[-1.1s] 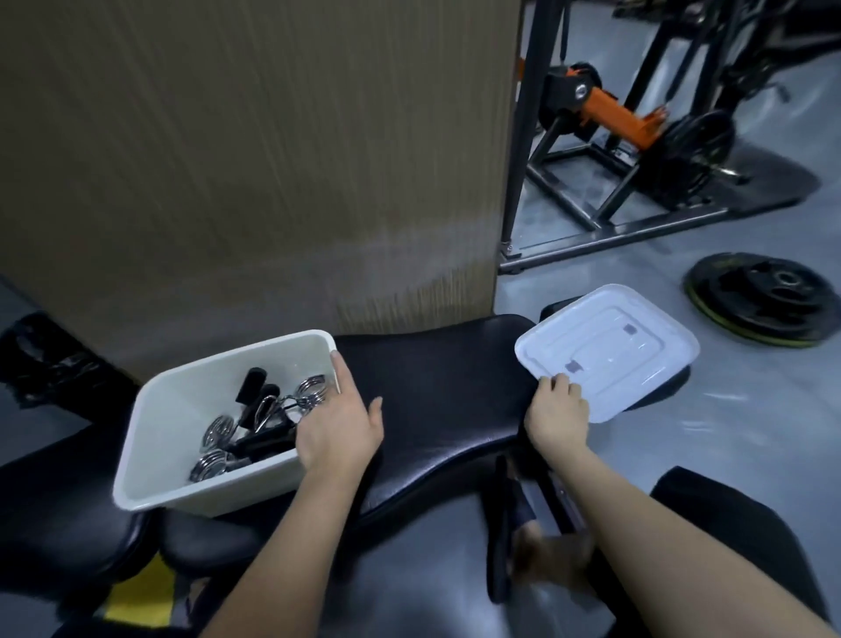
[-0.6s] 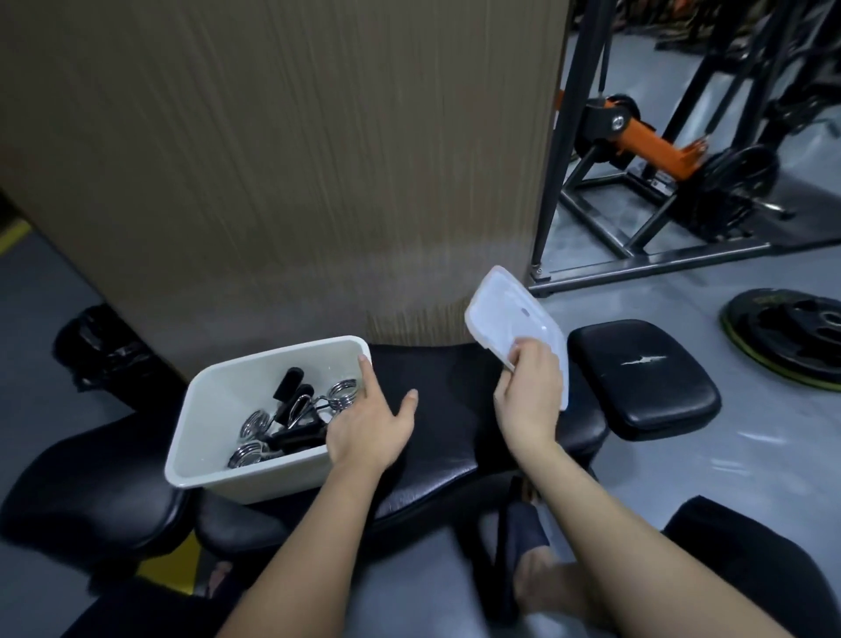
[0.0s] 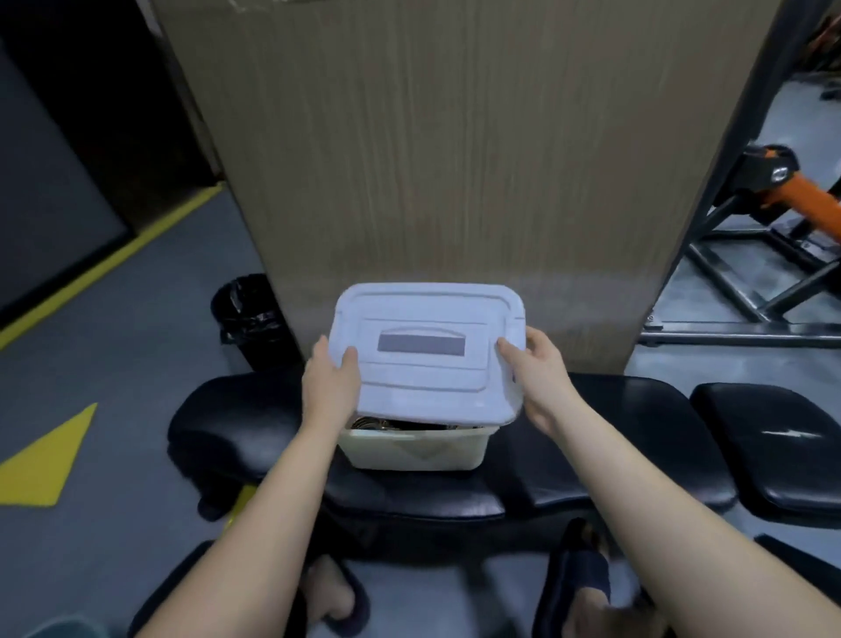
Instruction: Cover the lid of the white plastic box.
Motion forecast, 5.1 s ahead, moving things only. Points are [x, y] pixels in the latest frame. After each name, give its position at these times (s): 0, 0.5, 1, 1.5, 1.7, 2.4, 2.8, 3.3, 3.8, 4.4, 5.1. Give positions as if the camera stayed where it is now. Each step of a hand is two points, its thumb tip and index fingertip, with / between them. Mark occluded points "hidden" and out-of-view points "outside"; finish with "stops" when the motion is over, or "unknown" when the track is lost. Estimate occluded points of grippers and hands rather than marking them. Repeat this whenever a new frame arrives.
white plastic lid with grey handle: [426, 351] [414, 385] [413, 387] [415, 381] [414, 383] [411, 385] [412, 383] [413, 385] [410, 379] [411, 389] [414, 387]
left hand: [347, 343]/[331, 335] [334, 382]/[329, 386] [335, 370]/[326, 382] [338, 360]/[328, 377] [336, 362]/[329, 381] [335, 370]/[321, 354] [338, 370]/[337, 346] [359, 369]/[340, 348] [342, 348]/[341, 355] [342, 352]/[334, 363] [346, 351]/[329, 340]
right hand: [503, 340]/[506, 330] [483, 368]/[494, 372] [483, 356]/[494, 369] [483, 353]/[502, 368] [484, 353]/[500, 369] [480, 359]/[502, 336] [478, 374]/[487, 335] [481, 364]/[484, 344] [487, 341]/[493, 359] [488, 354]/[491, 365] [485, 354]/[496, 363]

